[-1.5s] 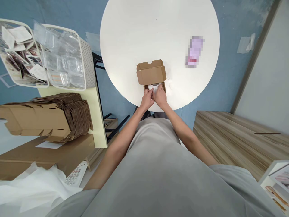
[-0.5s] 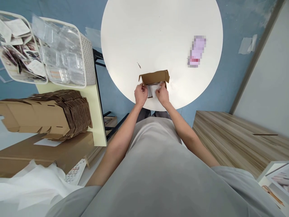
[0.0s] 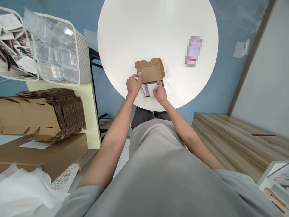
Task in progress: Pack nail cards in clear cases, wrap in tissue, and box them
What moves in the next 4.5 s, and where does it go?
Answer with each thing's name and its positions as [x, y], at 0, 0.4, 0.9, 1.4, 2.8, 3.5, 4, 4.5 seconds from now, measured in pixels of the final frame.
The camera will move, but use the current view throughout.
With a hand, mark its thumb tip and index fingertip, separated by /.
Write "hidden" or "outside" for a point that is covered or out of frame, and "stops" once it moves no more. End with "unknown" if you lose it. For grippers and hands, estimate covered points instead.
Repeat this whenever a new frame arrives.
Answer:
brown cardboard mailer box: [151, 77] [150, 76] [150, 76] [150, 76] [153, 86] [153, 87] [153, 93] [158, 91]
left hand: [141, 72]/[141, 78] [146, 89]/[143, 88] [150, 89]/[150, 89] [148, 88]/[151, 88] [150, 87]/[146, 82] [150, 88]/[146, 82] [148, 102]/[144, 91] [149, 95]/[148, 86]
right hand: [156, 89]/[155, 84] [155, 89]/[155, 83] [154, 88]/[155, 84] [148, 86]/[154, 82] [154, 92]/[154, 92] [163, 89]/[162, 88] [165, 101]/[162, 88] [167, 96]/[167, 87]

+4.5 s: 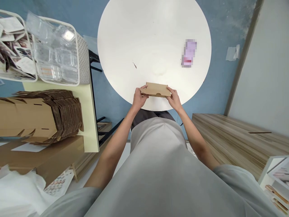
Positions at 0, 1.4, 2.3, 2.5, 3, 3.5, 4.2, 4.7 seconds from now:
brown cardboard mailer box: [157, 90] [158, 91] [158, 92] [158, 93] [158, 92] [158, 93] [162, 97] [164, 103]
left hand: [148, 94]/[147, 85] [148, 94]/[150, 87] [147, 94]/[151, 88] [147, 94]/[151, 88] [146, 93]/[150, 89] [147, 93]/[147, 86] [153, 104]/[151, 97] [156, 108]/[154, 105]
right hand: [166, 96]/[165, 87] [166, 95]/[167, 87] [169, 96]/[166, 90] [169, 96]/[167, 91] [167, 98]/[165, 91] [166, 95]/[168, 89] [169, 103]/[172, 98] [170, 106]/[174, 105]

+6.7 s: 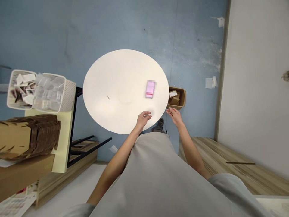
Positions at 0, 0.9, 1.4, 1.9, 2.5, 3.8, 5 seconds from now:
clear plastic hinged case: hidden hidden hidden [35, 96] [31, 95] [38, 114] [45, 106]
left hand: [151, 116]/[150, 113] [63, 143]/[63, 138] [45, 126]/[45, 121] [40, 100]/[29, 94] [33, 99]/[25, 86] [22, 122]/[50, 108] [26, 104]/[26, 99]
right hand: [168, 106]/[169, 108] [61, 134]/[71, 132] [54, 121]/[66, 122] [35, 109]/[51, 111] [14, 103]/[37, 103] [24, 114]/[46, 115] [32, 103]/[52, 107]

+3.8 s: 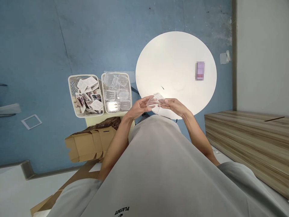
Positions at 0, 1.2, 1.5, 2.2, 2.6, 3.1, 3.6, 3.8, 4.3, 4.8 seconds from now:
clear plastic hinged case: [155, 101] [149, 95] [152, 97] [165, 96] [164, 100] [160, 98] [155, 99] [155, 97] [155, 92] [156, 92]
nail card with teal nails: hidden hidden [91, 100] [164, 100] [163, 102] [160, 99] [155, 99] [155, 97] [155, 92] [156, 92]
left hand: [152, 109]/[155, 96] [99, 105]/[93, 101] [89, 98]/[87, 96] [159, 107]/[162, 105] [152, 90]/[161, 96] [160, 102]/[156, 93] [156, 103]/[151, 97] [151, 102]/[147, 99] [136, 92]/[134, 88] [154, 116]/[152, 113]
right hand: [164, 99]/[159, 102] [151, 92]/[153, 96] [154, 93]/[156, 97] [170, 90]/[165, 95] [169, 96]/[165, 92] [162, 103]/[164, 93] [156, 103]/[159, 100] [155, 100]/[159, 99] [155, 94]/[158, 93] [160, 94]/[160, 91]

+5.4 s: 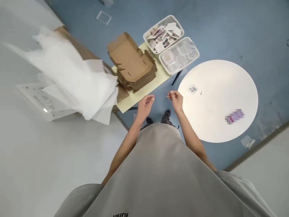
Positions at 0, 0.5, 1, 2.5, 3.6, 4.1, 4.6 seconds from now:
white tissue sheet: hidden [37, 114] [55, 104] outside [191, 108] [223, 108] [213, 112]
left hand: [154, 98]/[154, 97] [97, 111]/[90, 104] [96, 104]/[98, 100] [13, 143]/[18, 142] [187, 111]/[186, 103] unknown
right hand: [170, 89]/[169, 93] [95, 101]/[106, 96] [97, 102]/[104, 96] [85, 99]/[95, 99] [198, 112]/[182, 112] [210, 115]/[203, 114] [225, 131]/[210, 124]

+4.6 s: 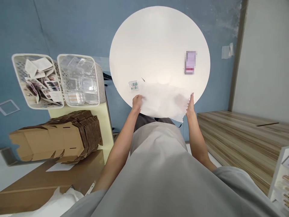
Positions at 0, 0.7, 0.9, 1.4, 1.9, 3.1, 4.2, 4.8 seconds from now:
clear plastic hinged case: [134, 86] [134, 86] [134, 86] [134, 86] [134, 86] [144, 98] [144, 97] [151, 99]
nail card with teal nails: [134, 86] [134, 86] [134, 86] [134, 86] [134, 86] [145, 98] [144, 97] hidden
white tissue sheet: [163, 101] [165, 99] [165, 99] [162, 95] [161, 97] [161, 97] [162, 98] [169, 99]
left hand: [141, 96]/[142, 97] [161, 105]/[156, 98] [159, 103]/[157, 99] [137, 98]/[137, 98] [133, 96]/[132, 94] [145, 97]/[141, 98] [139, 99]/[139, 96] [152, 100]/[152, 95]
right hand: [193, 93]/[179, 96] [175, 95]/[175, 99] [175, 95]/[175, 100] [186, 96]/[187, 101] [184, 96]/[186, 93] [153, 103]/[153, 94] [145, 103]/[145, 92] [149, 96]/[153, 99]

